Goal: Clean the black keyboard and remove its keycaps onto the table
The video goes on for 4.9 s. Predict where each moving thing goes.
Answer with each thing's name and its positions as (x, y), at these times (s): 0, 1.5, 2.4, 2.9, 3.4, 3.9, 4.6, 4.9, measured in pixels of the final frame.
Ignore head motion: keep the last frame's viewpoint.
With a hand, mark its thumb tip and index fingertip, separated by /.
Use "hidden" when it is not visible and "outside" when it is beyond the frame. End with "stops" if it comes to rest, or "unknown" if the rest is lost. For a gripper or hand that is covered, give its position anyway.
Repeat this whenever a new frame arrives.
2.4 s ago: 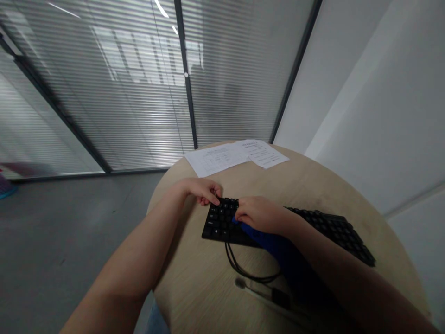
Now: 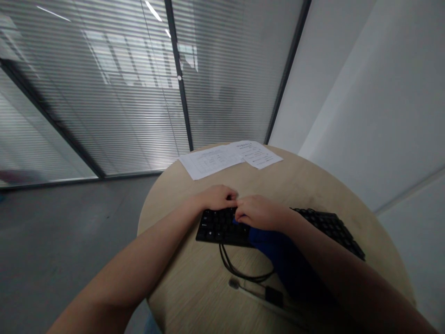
blue cleaning cloth: (282, 254) (296, 266) (297, 264) (297, 259) (297, 259) (300, 258) (303, 277) (306, 278)
right hand: (241, 218)/(238, 223) (245, 222)/(241, 227) (245, 220)/(243, 225) (251, 221)/(249, 225) (251, 221)/(248, 226) (259, 217)/(256, 222) (265, 230)/(255, 225) (264, 230)/(256, 222)

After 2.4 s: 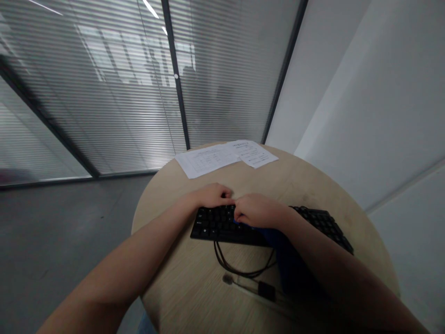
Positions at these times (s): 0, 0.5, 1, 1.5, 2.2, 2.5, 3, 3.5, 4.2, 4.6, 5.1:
blue cleaning cloth: (289, 260) (289, 255) (289, 255) (292, 254) (295, 273) (297, 273) (297, 273) (297, 273) (298, 270) stops
right hand: (240, 218)/(238, 223) (246, 219)/(243, 223) (246, 220)/(243, 224) (253, 215)/(250, 220) (259, 228)/(249, 223) (258, 227)/(250, 220) (257, 225)/(249, 223) (257, 225)/(249, 223) (262, 223)/(255, 217) (268, 220)/(260, 219) (266, 223)/(257, 223)

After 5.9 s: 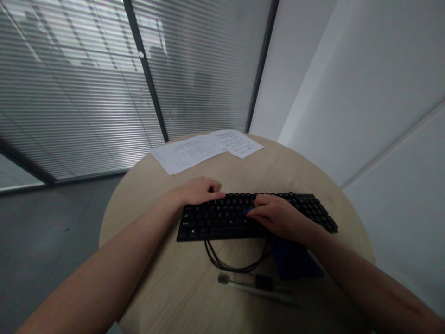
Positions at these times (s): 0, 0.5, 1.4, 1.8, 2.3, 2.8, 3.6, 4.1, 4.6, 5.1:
blue cleaning cloth: (292, 256) (292, 252) (292, 253) (293, 250) (293, 252) (293, 248) stops
right hand: (253, 215)/(248, 219) (265, 207)/(258, 211) (264, 211)/(258, 216) (268, 212)/(261, 214) (267, 212)/(259, 216) (275, 209)/(268, 213) (283, 205)/(275, 205) (285, 212)/(279, 217) (285, 213)/(280, 219) (289, 212)/(284, 217)

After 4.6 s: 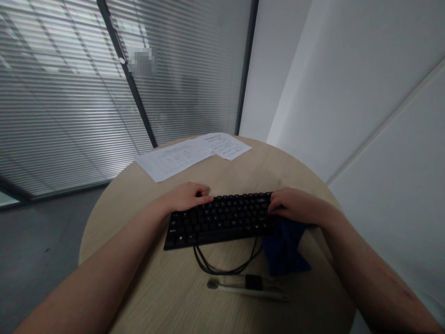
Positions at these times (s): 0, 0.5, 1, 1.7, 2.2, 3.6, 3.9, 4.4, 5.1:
blue cleaning cloth: (284, 243) (284, 243) (303, 235) (309, 251) (318, 250) (326, 241) (314, 246) (313, 248) (313, 250)
right hand: (273, 212)/(269, 219) (277, 211)/(272, 217) (308, 205)/(300, 204) (275, 209)/(271, 210) (286, 208)/(284, 214) (324, 194)/(318, 193) (307, 206)/(300, 203) (307, 207)/(300, 205) (302, 208)/(297, 203)

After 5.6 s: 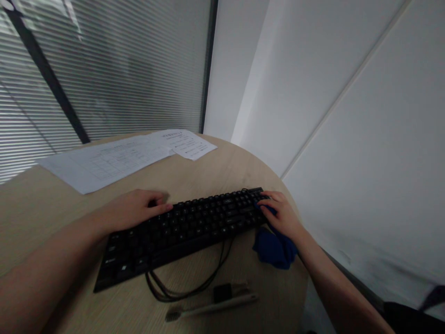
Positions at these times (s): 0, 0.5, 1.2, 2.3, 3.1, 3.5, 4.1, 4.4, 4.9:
right hand: (263, 207)/(258, 205) (265, 205)/(259, 206) (272, 199)/(265, 199) (269, 205)/(261, 204) (271, 204)/(266, 203) (273, 204)/(268, 199) (271, 203)/(265, 204) (276, 198)/(270, 197) (274, 200)/(268, 201)

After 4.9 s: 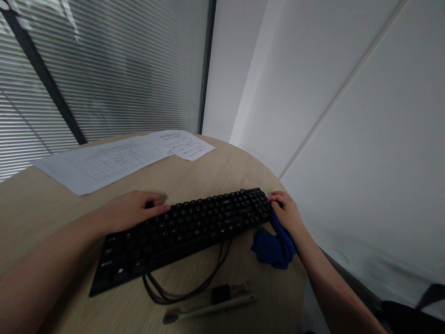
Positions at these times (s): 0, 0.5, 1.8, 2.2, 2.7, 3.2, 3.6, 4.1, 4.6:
blue cleaning cloth: (277, 241) (276, 241) (276, 252) (237, 282) (234, 274) (235, 278) (233, 276) (233, 276) (216, 226)
left hand: (170, 207)/(152, 214) (169, 206)/(152, 214) (166, 209)/(149, 218) (161, 212)/(148, 218) (169, 214)/(150, 220) stops
right hand: (273, 201)/(267, 202) (273, 202)/(268, 204) (248, 193)/(241, 193) (129, 259)/(120, 261) (129, 274)/(129, 278) (127, 274)/(133, 281) (127, 275)/(132, 281) (129, 268)/(132, 275) (144, 261)/(141, 268)

